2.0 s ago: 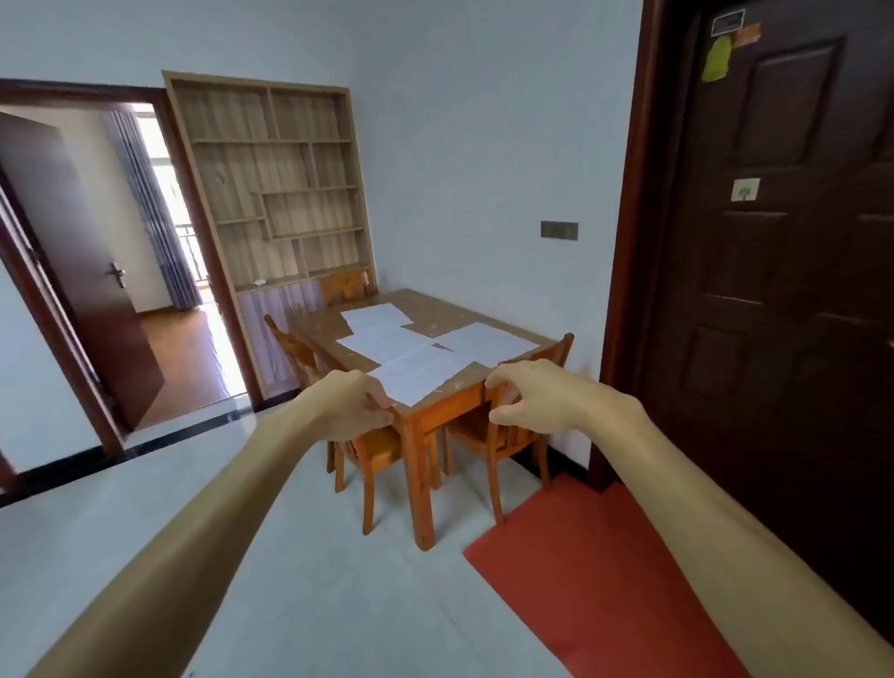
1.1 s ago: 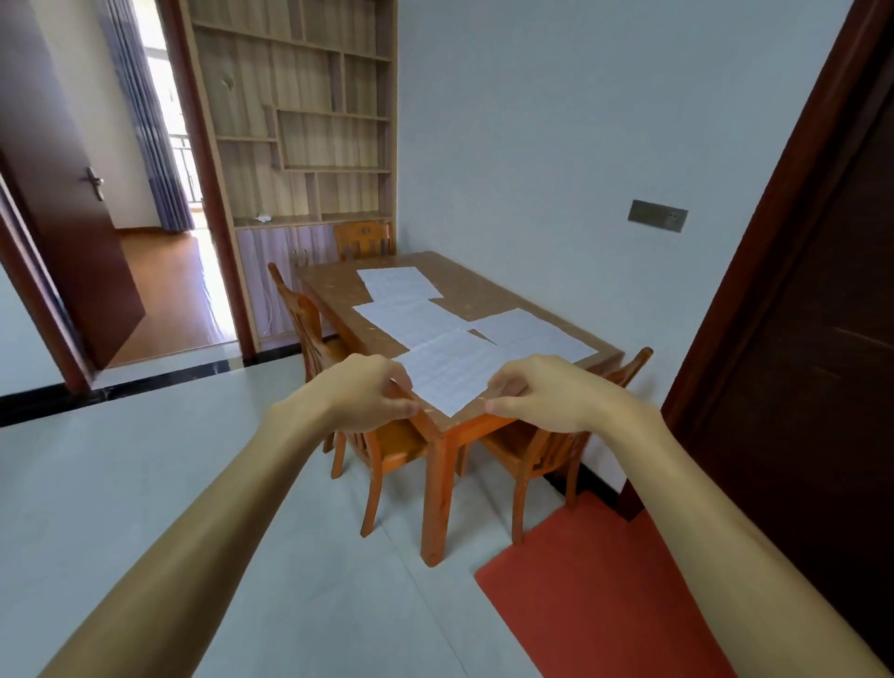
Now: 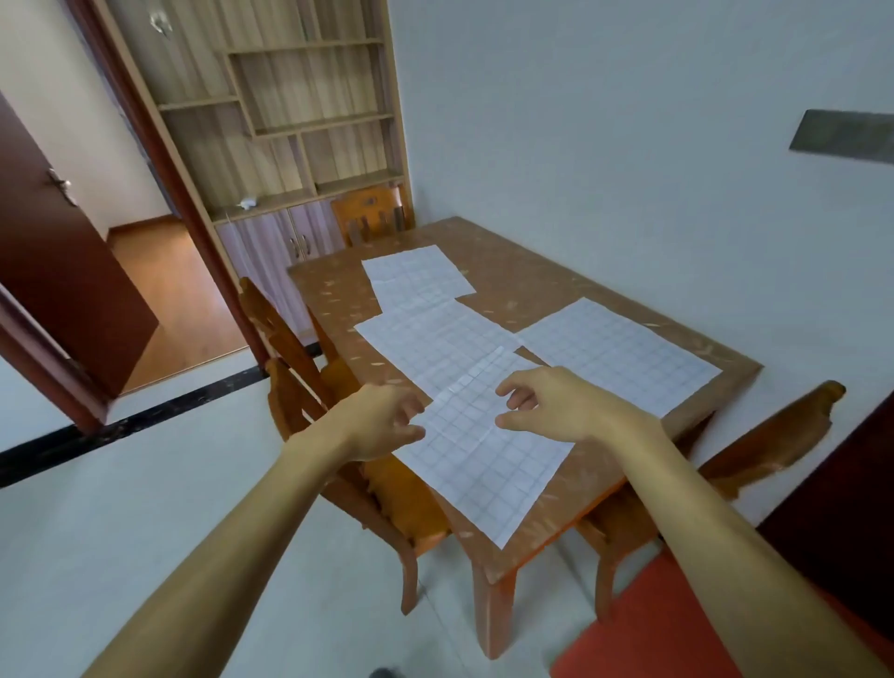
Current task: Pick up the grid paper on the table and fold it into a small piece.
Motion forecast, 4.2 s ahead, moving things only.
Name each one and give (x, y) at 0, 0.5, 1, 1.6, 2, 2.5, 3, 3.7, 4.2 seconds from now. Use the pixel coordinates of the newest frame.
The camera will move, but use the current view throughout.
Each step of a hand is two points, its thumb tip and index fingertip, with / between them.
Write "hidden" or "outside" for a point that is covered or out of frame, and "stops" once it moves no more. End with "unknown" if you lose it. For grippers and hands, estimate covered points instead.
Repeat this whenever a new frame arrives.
white grid paper: (487, 445) (487, 445) (487, 445) (487, 445) (487, 445) (487, 445) (502, 424) (511, 359) (529, 282)
left hand: (430, 426)/(427, 410) (411, 372)/(415, 366) (436, 397)/(447, 395) (430, 482)/(458, 460) (396, 513)/(426, 489) (411, 503)/(430, 487) (454, 447)/(454, 450) (464, 304)/(464, 305) (489, 170)/(486, 176)
right hand: (495, 418)/(498, 391) (457, 360)/(468, 349) (487, 391)/(495, 383) (462, 495)/(481, 480) (455, 501)/(478, 486) (461, 499)/(481, 482) (461, 476)/(482, 459) (546, 323)/(537, 315) (573, 186)/(568, 169)

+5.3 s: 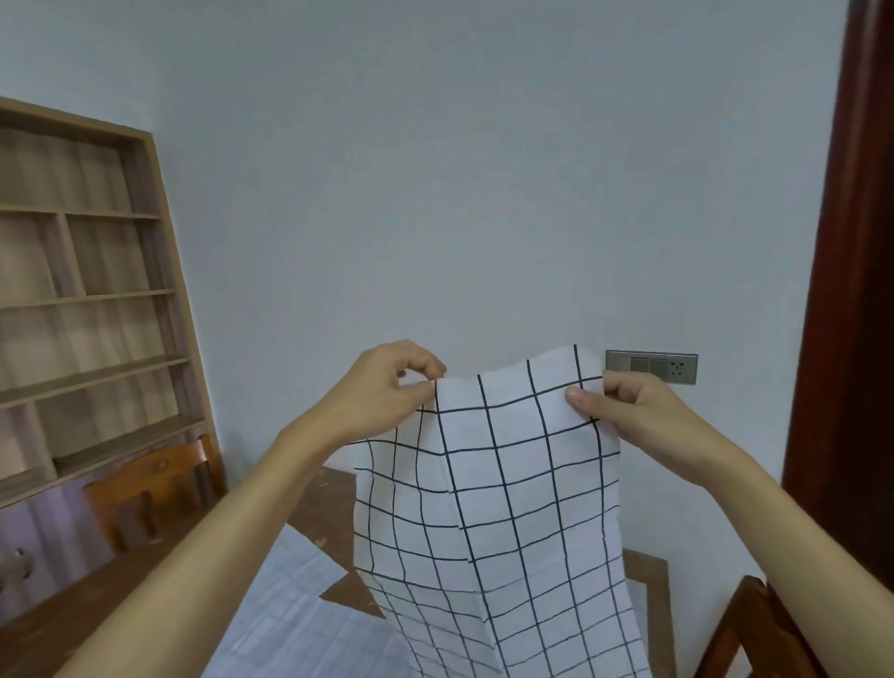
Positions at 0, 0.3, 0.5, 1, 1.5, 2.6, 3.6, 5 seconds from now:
white grid paper: (496, 538) (480, 557) (466, 558) (419, 553) (501, 553) (502, 497) (482, 547) (510, 522)
left hand: (431, 386)/(440, 392) (433, 388)/(444, 398) (435, 392)/(439, 408) (386, 376)/(400, 388) (425, 424)/(413, 415) (447, 417)/(447, 414) (434, 454)/(429, 420) (439, 423)/(423, 444)
right hand: (571, 393)/(577, 417) (536, 425)/(518, 415) (519, 433)/(501, 419) (489, 430)/(492, 433) (513, 402)/(517, 373) (513, 409)/(507, 391) (507, 450)/(505, 406) (529, 415)/(531, 408)

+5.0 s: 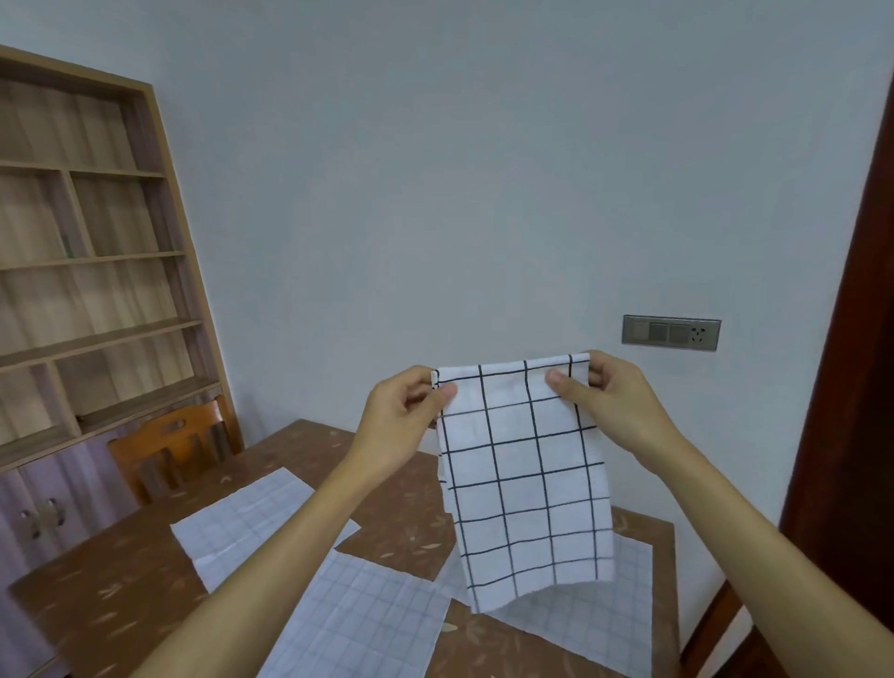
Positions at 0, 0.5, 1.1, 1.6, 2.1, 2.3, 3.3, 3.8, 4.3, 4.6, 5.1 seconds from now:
white grid paper: (524, 482) (483, 517) (486, 517) (493, 513) (456, 531) (458, 522) (450, 506) (511, 508) (501, 500) (486, 506) (494, 473)
left hand: (457, 381)/(439, 402) (473, 387)/(463, 419) (484, 392)/(463, 417) (483, 407)/(476, 412) (500, 432)/(486, 437) (494, 442)/(480, 408) (462, 451)/(445, 451) (479, 455)/(451, 472) (459, 440)/(469, 416) (432, 437)/(447, 407) (426, 402)/(444, 442)
right hand: (549, 374)/(552, 368) (491, 419)/(493, 395) (489, 427)/(486, 400) (501, 408)/(490, 388) (489, 435)/(485, 414) (494, 422)/(494, 422) (505, 448)/(522, 445) (523, 380)/(504, 344) (541, 397)/(536, 383) (488, 501)/(477, 434) (482, 433)/(468, 444)

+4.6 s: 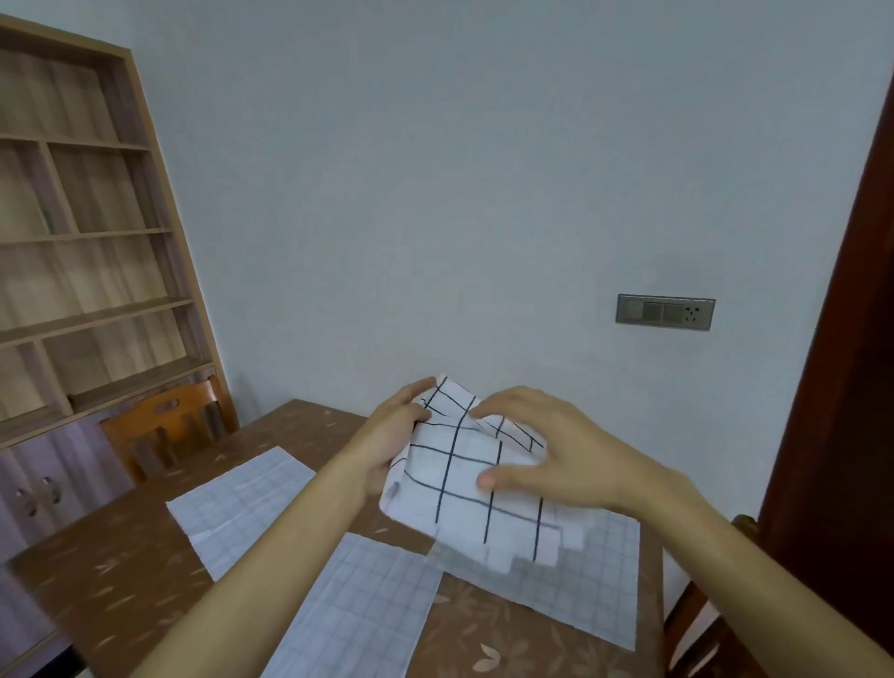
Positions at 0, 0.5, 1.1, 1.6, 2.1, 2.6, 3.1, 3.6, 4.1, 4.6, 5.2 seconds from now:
white grid paper: (475, 482) (484, 450) (479, 455) (486, 467) (471, 471) (478, 486) (485, 454) (487, 505) (478, 516) (481, 511) (490, 484)
left hand: (422, 415)/(437, 385) (416, 380)/(434, 419) (444, 358)/(440, 358) (428, 353)/(427, 350) (441, 342)/(431, 327) (446, 354)/(436, 341) (441, 351)/(425, 337) (443, 448)/(432, 410) (424, 425)/(423, 396) (406, 400)/(420, 388) (416, 387)/(416, 391)
right hand: (476, 477)/(467, 411) (471, 410)/(458, 421) (479, 384)/(491, 384) (518, 359)/(527, 338) (523, 331)/(519, 334) (542, 326)/(526, 309) (513, 411)/(505, 410) (516, 424)/(554, 357) (505, 455)/(502, 408) (521, 414)/(511, 390) (537, 406)/(538, 413)

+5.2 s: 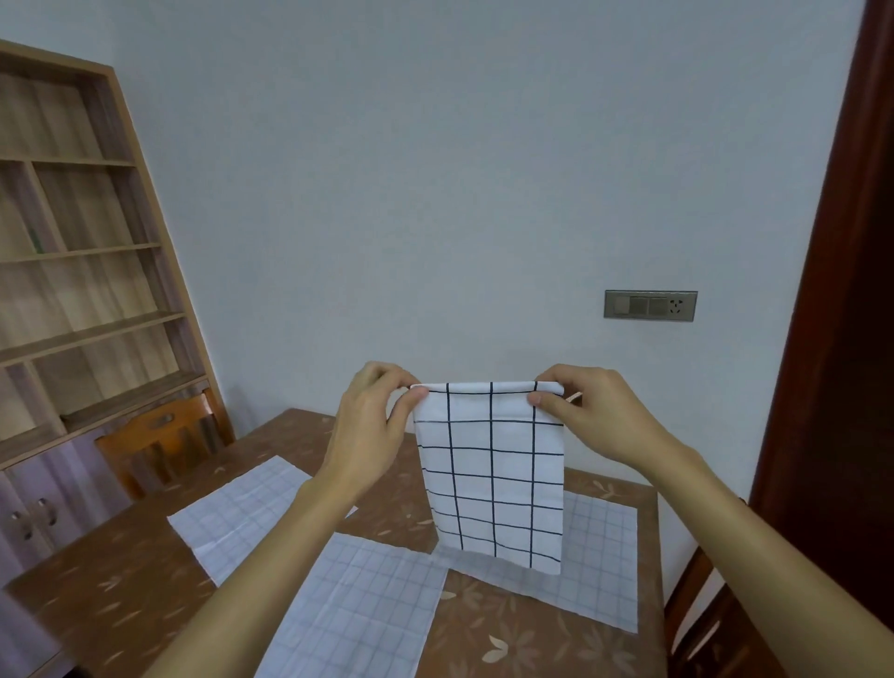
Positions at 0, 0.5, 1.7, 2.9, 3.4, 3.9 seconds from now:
white grid paper: (492, 472) (505, 451) (488, 409) (447, 450) (482, 444) (519, 440)
left hand: (418, 385)/(418, 388) (452, 396)/(455, 380) (430, 393)/(428, 392) (416, 346)/(426, 360) (421, 345)/(418, 375) (459, 389)/(439, 351)
right hand: (532, 397)/(533, 404) (541, 348)/(525, 348) (509, 387)/(522, 412) (526, 361)/(502, 378) (528, 352)/(521, 360) (554, 335)/(549, 338)

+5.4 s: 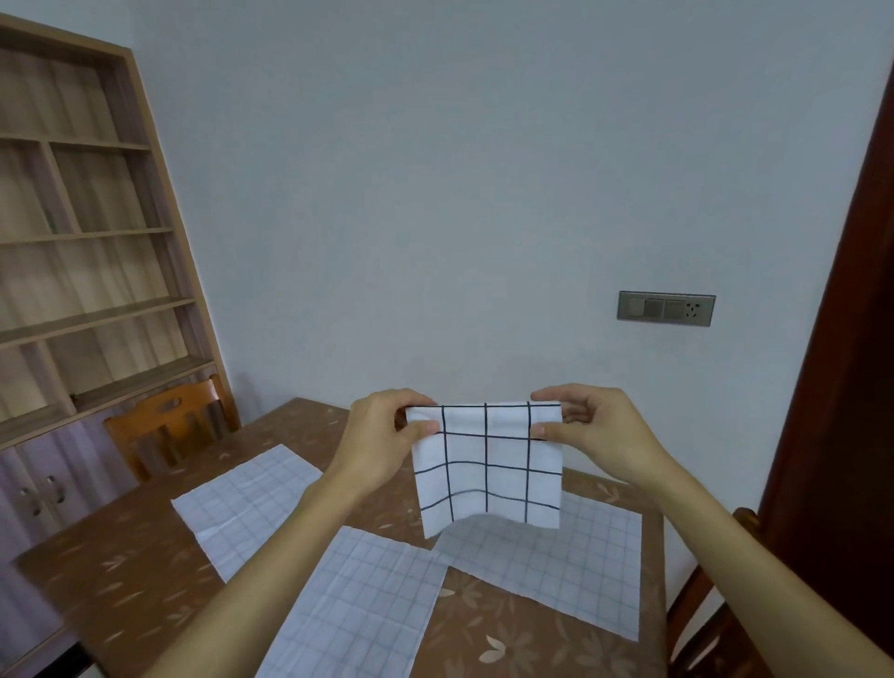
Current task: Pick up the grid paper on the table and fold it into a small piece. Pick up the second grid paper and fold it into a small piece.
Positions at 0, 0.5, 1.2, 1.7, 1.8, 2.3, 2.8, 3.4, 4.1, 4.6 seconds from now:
white grid paper: (487, 464) (513, 463) (521, 501) (534, 573) (537, 575) (518, 607) (481, 675) outside outside outside
left hand: (435, 421)/(437, 407) (496, 445)/(492, 446) (490, 486)/(494, 474) (498, 547)/(513, 547) (517, 563)/(513, 554) (511, 608)/(497, 579) (470, 673)/(468, 657) outside outside outside
right hand: (533, 432)/(530, 399) (502, 407)/(503, 402) (557, 471)/(540, 476) (538, 551)/(538, 544) (541, 558)/(540, 549) (512, 579)/(510, 576) (492, 603)/(489, 598) outside outside outside

